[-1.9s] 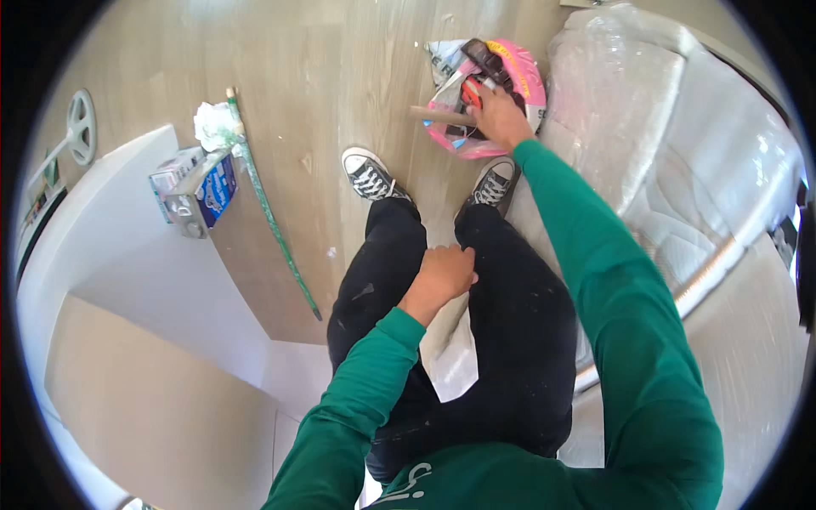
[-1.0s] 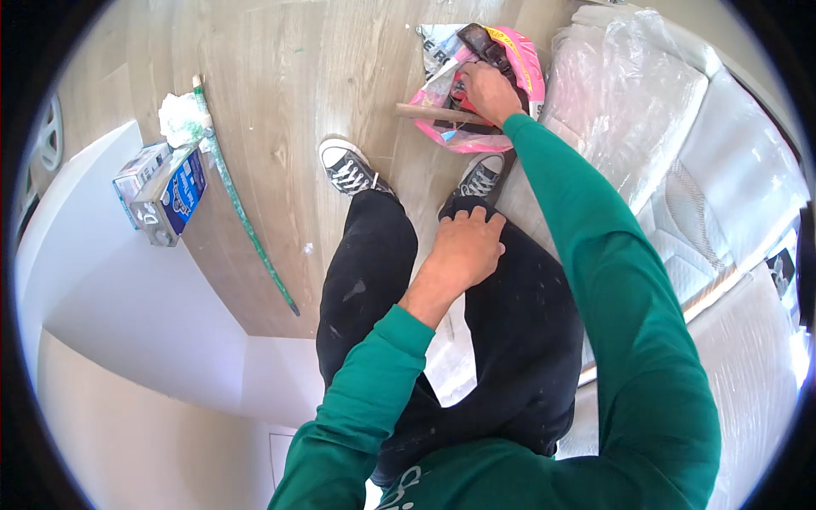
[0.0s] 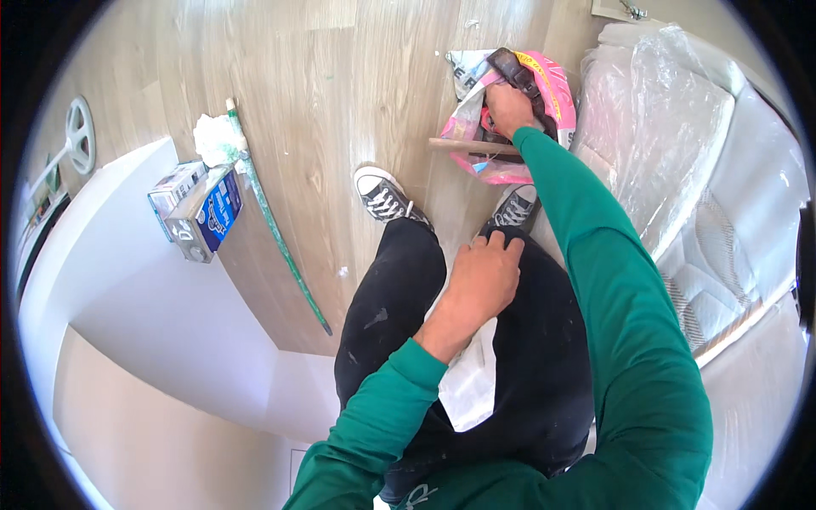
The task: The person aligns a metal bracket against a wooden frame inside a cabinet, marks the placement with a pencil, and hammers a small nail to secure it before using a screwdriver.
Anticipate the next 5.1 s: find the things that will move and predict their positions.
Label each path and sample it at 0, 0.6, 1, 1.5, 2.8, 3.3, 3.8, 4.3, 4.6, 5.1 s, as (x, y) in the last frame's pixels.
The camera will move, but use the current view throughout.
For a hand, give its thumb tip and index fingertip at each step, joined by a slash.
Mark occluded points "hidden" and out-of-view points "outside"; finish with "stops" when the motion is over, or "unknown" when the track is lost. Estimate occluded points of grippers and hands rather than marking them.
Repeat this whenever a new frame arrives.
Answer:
left hand: (513, 269)/(516, 243) (512, 265)/(513, 239) (516, 272)/(518, 247) (513, 271)/(518, 244) (476, 400)/(481, 375) (416, 500)/(413, 488) (403, 485)/(401, 479) outside outside outside
right hand: (494, 97)/(495, 100) (505, 93)/(503, 90) (468, 111)/(465, 99) (495, 96)/(497, 98) (495, 377)/(483, 370) (419, 488)/(404, 480) (398, 483)/(392, 477) (398, 470)/(398, 466) (421, 485)/(422, 481) (458, 481)/(459, 477)

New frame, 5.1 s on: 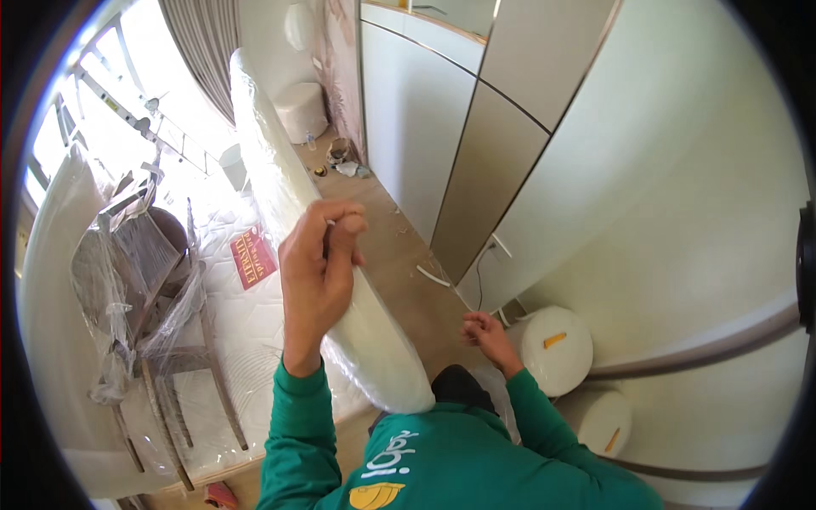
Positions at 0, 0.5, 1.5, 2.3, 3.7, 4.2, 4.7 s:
yellow pencil: hidden hidden hidden hidden (471, 46) (418, 13) (383, 57)
left hand: (356, 218)/(359, 215) (338, 253)/(344, 253) outside outside (381, 3)/outside (400, 3)/(407, 0) (408, 3)/(416, 1)
right hand: (468, 322)/(465, 317) (394, 222)/(388, 225) (446, 96)/(441, 93) outside/(429, 0) (475, 45)/(477, 47) (416, 16)/(421, 12) (380, 58)/(384, 55)

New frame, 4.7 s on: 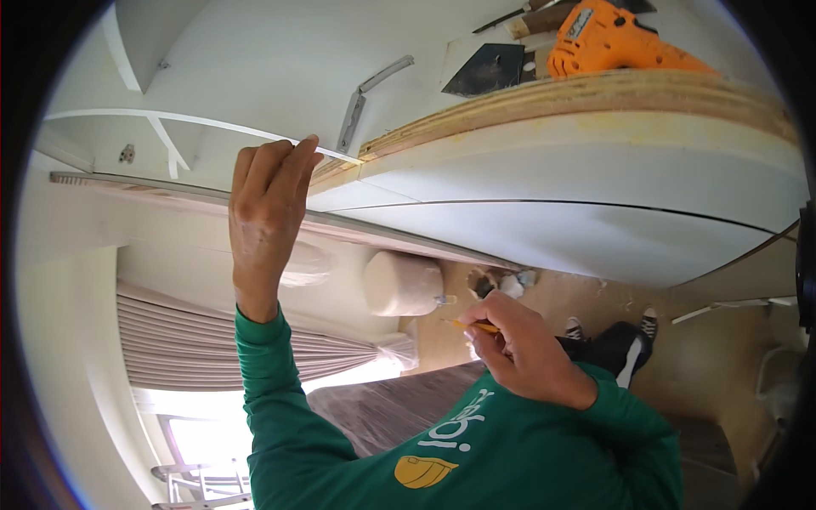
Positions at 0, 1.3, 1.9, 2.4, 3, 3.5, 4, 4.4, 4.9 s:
yellow pencil: (477, 325) (470, 318) (479, 322) (481, 323) (467, 320) (467, 321) (451, 321) stops
angled metal bracket: (360, 92) (360, 92) (362, 93) (360, 94) (367, 87) (381, 76) (384, 72) stops
left hand: (315, 161)/(314, 139) (318, 147)/(331, 140) (318, 138)/(331, 130) (324, 135)/(334, 126) (347, 124)/(340, 116) (350, 118)/(350, 110) (354, 123)/(353, 112) (347, 122)/(347, 113) (341, 115)/(332, 118)

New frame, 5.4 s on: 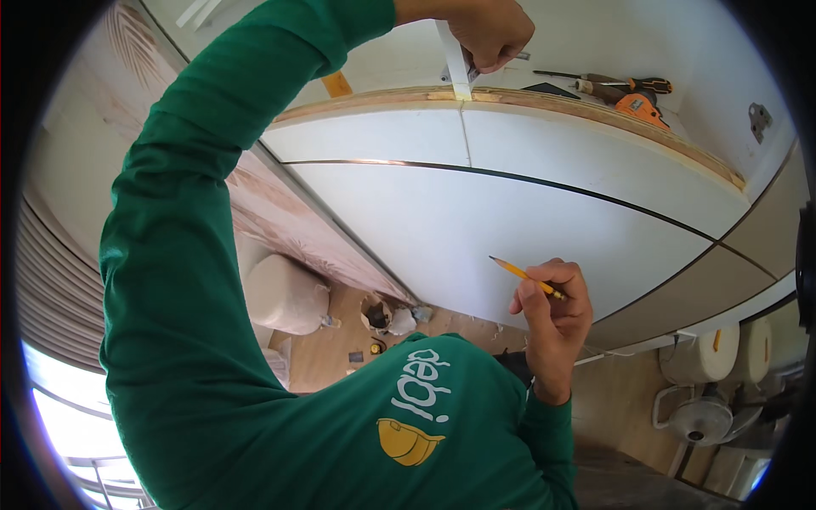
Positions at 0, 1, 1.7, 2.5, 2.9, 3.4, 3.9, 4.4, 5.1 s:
yellow pencil: (527, 277) (533, 285) (537, 283) (536, 276) (586, 173) (558, 81) (524, 82) hidden hidden
angled metal bracket: (520, 56) (516, 52) (520, 55) (518, 55) (514, 52) (502, 52) (499, 50) (513, 49) (513, 48)
left hand: (478, 56)/(460, 49) (478, 61)/(469, 59) (479, 58)/(470, 59) (474, 54)/(461, 54) (479, 58)/(471, 59) (462, 66)/(460, 66) (462, 69)/(464, 65) (474, 60)/(472, 56) (475, 60)/(474, 53)
right hand: (527, 283)/(530, 275) (536, 290)/(538, 283) (536, 289)/(539, 281) (540, 279)/(542, 269) (598, 185)/(598, 170) (588, 89)/(586, 86) (553, 93)/(549, 95) (528, 85)/(526, 88) (518, 84)/(517, 86)

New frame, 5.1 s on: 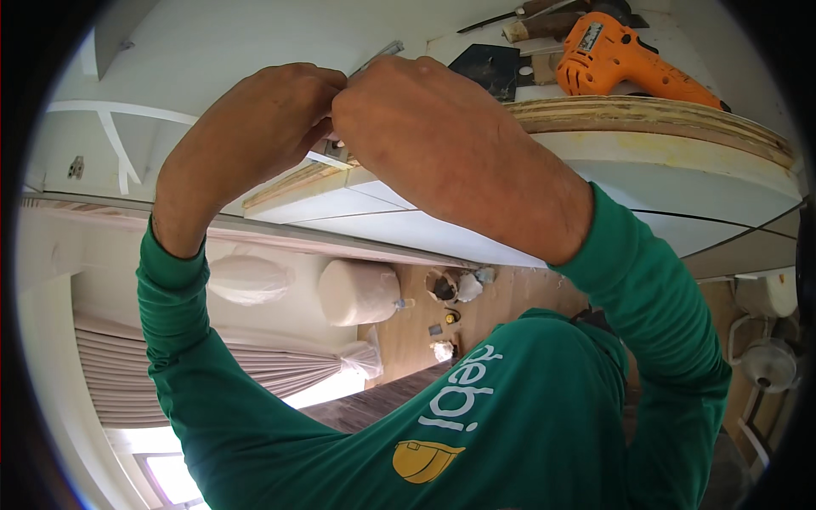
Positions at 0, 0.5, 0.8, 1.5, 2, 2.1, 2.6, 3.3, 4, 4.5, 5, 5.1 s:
yellow pencil: hidden hidden hidden (340, 144) (332, 148) (339, 148) (338, 148) (314, 186) hidden hidden hidden hidden
left hand: (330, 119)/(327, 109) (330, 119)/(323, 115) (323, 120)/(323, 110) (315, 121)/(318, 112) (318, 118)/(321, 106) (320, 118)/(323, 107) (322, 121)/(324, 113) (331, 126)/(334, 99) (317, 133)/(318, 101) (317, 134)/(317, 107) (320, 132)/(320, 111) (324, 128)/(324, 108)
right hand: (371, 139)/(373, 141) (375, 146)/(375, 146) (380, 147)/(383, 151) (381, 145)/(379, 152) (376, 146)/(378, 145) (368, 140)/(378, 143) (376, 136)/(380, 137) (369, 116)/(374, 99) (363, 92)/(377, 91) (349, 121)/(379, 123) (340, 146)/(366, 126) (336, 150)/(375, 128)

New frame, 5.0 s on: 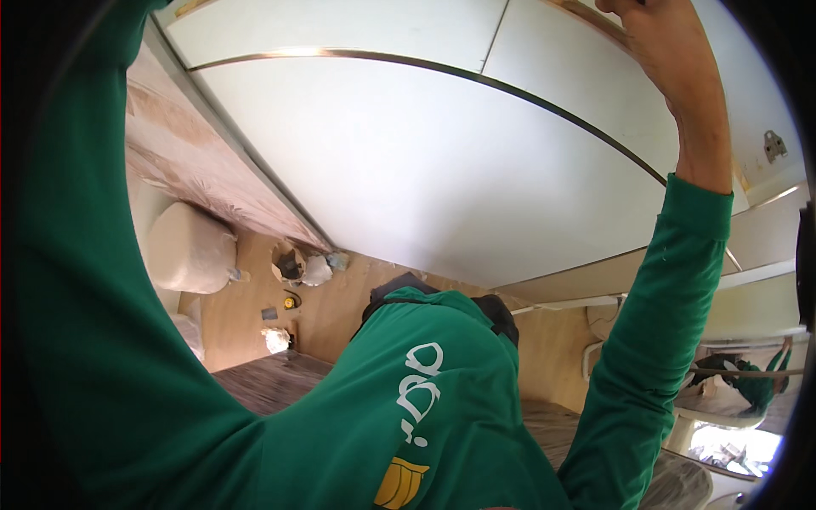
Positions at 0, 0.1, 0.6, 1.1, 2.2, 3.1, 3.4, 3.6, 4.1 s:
yellow pencil: hidden hidden (706, 120) hidden (574, 21) (568, 36) stops
black and orange screwdriver: (661, 55) (661, 55) (661, 55) (661, 55) (661, 55) (641, 49) (638, 30) (635, 7) (688, 6)
left hand: outside outside outside outside (319, 239)/(322, 228) (305, 251)/(304, 244) (318, 256)/(324, 249) (324, 269)/(332, 265) (375, 282)/(384, 282)
right hand: outside outside/(624, 2) (697, 147)/(692, 137) (734, 120)/(733, 114) (582, 36)/(582, 40) (666, 59)/(669, 63) (654, 29)/(650, 29) (656, 18)/(651, 14) unknown

